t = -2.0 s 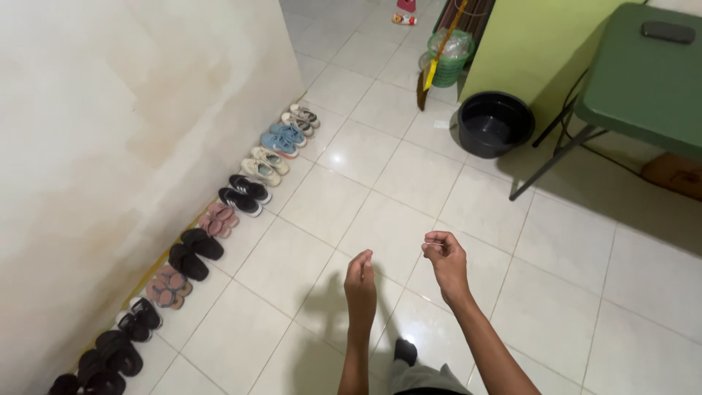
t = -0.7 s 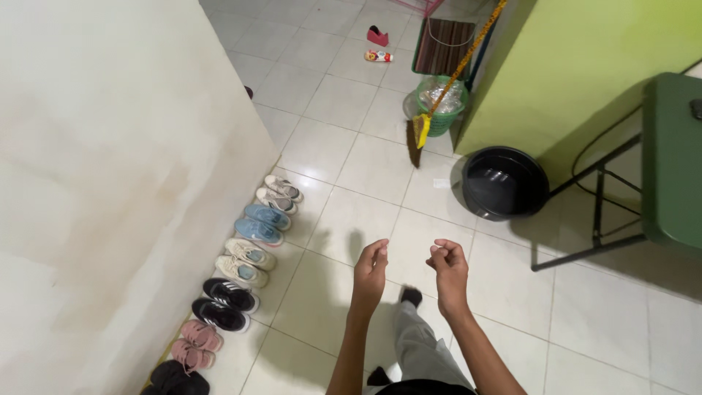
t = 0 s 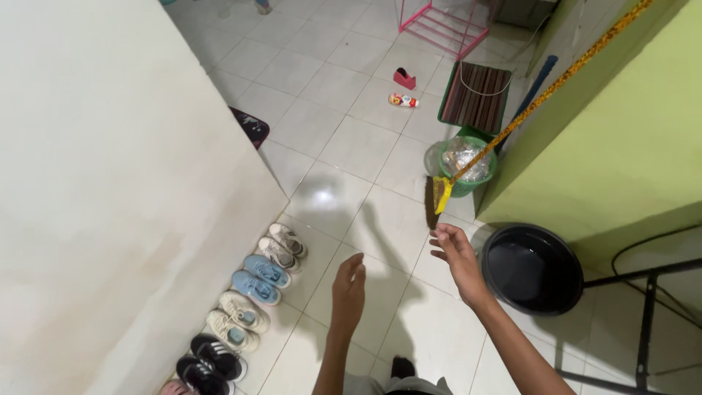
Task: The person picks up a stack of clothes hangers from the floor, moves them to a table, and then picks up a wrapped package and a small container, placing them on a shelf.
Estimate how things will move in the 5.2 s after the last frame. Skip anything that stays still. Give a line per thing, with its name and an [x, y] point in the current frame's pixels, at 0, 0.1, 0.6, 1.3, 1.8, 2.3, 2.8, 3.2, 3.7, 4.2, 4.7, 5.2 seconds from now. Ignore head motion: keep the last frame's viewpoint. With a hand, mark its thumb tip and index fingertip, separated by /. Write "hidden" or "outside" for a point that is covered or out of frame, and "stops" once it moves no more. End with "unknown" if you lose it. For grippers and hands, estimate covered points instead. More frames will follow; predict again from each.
left hand: [361, 267]/[361, 254] [357, 251]/[357, 241] [348, 165]/[352, 162] [337, 93]/[340, 94] [348, 33]/[350, 35] [332, 10]/[332, 14] outside outside outside outside outside outside
right hand: [443, 234]/[437, 228] [440, 218]/[435, 213] [413, 145]/[407, 145] [391, 81]/[388, 83] [386, 32]/[386, 30] [369, 6]/[370, 0] outside outside outside outside outside outside

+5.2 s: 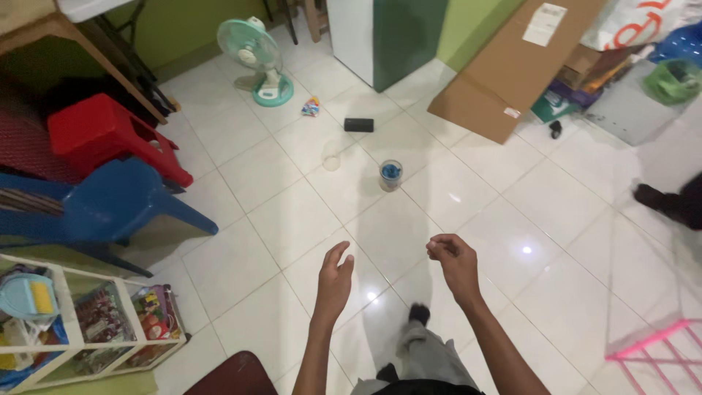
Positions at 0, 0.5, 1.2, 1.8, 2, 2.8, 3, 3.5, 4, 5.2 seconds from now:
left hand: [350, 256]/[348, 242] [343, 177]/[340, 171] [325, 113]/[325, 113] [289, 66]/[290, 70] [288, 65]/[288, 69] [312, 74]/[311, 76] [317, 82]/[317, 85] [340, 109]/[339, 112] [377, 143]/[373, 145] [381, 183]/[376, 176]
right hand: [433, 243]/[431, 241] [414, 159]/[411, 162] [385, 99]/[384, 98] [345, 43]/[346, 52] [342, 43]/[342, 49] [360, 50]/[360, 54] [368, 56]/[370, 63] [396, 87]/[393, 90] [420, 108]/[418, 110] [400, 173]/[395, 167]

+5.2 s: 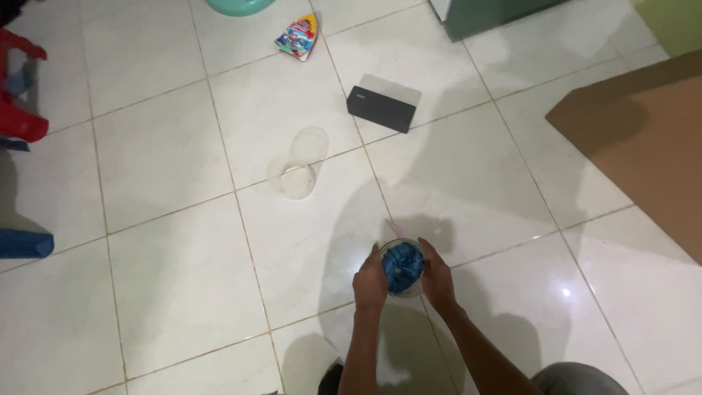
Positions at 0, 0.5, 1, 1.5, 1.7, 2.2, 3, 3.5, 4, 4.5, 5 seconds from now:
clear plastic jar with blue twine inside: [403, 267] [400, 259] [367, 248] [286, 343] outside hidden hidden hidden hidden hidden hidden
left hand: [378, 265]/[375, 245] [377, 249]/[377, 249] [339, 261]/[328, 232] [214, 375]/[217, 304] outside unknown
right hand: [425, 259]/[419, 240] [425, 246]/[424, 239] [406, 227]/[403, 222] [396, 367]/[376, 274] outside/[343, 352] unknown

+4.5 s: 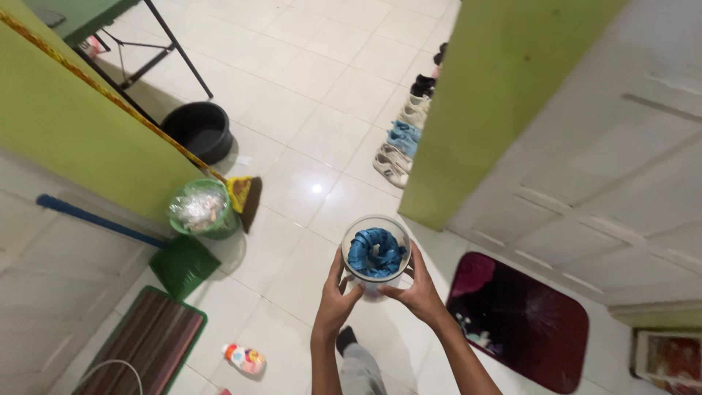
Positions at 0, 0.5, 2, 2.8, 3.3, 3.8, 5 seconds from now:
clear plastic jar with blue twine inside: [375, 252] [329, 192] [245, 24] outside outside outside outside
left hand: [361, 287]/[341, 246] [305, 215]/[296, 181] [237, 46]/[220, 26] outside outside outside outside
right hand: [376, 290]/[408, 237] [322, 226]/[355, 187] [253, 40]/[262, 12] outside outside outside outside

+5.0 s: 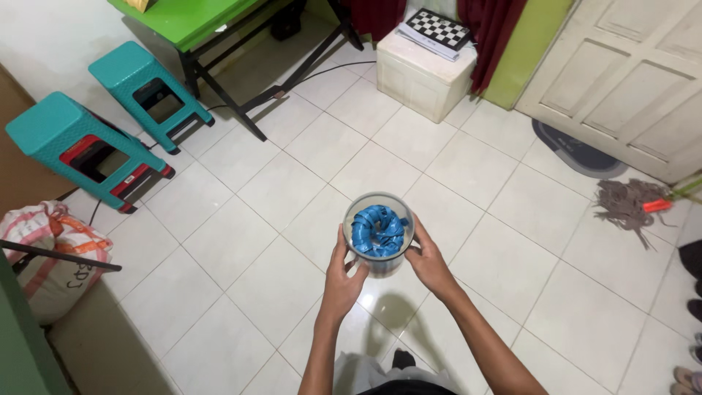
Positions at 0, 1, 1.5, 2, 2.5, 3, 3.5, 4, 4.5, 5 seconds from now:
clear plastic jar with blue twine inside: [378, 229] [338, 94] [325, 54] [325, 8] outside outside outside outside stops
left hand: [366, 261]/[341, 222] [324, 112]/[308, 86] [320, 67]/[298, 44] [328, 18]/outside outside outside outside outside outside outside
right hand: [404, 250]/[408, 208] [355, 109]/[365, 86] [344, 69]/[348, 50] [344, 23]/[345, 6] [336, 7]/outside outside outside outside outside outside

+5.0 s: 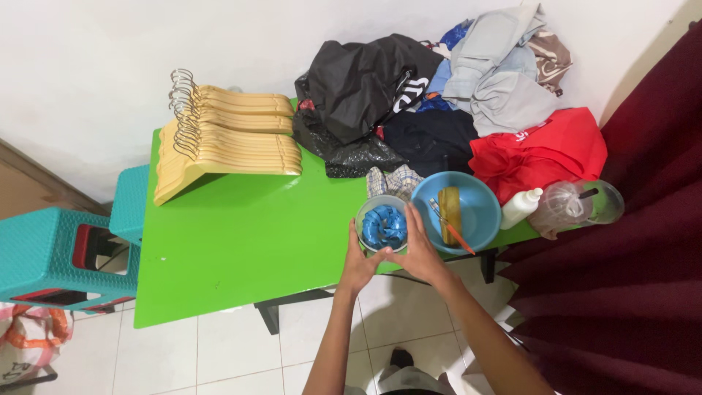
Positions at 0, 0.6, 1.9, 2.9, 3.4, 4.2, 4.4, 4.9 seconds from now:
left hand: [391, 250]/[353, 217] [394, 247]/[361, 227] outside outside outside unknown
right hand: [384, 258]/[409, 208] [388, 253]/[417, 204] outside outside outside outside outside unknown

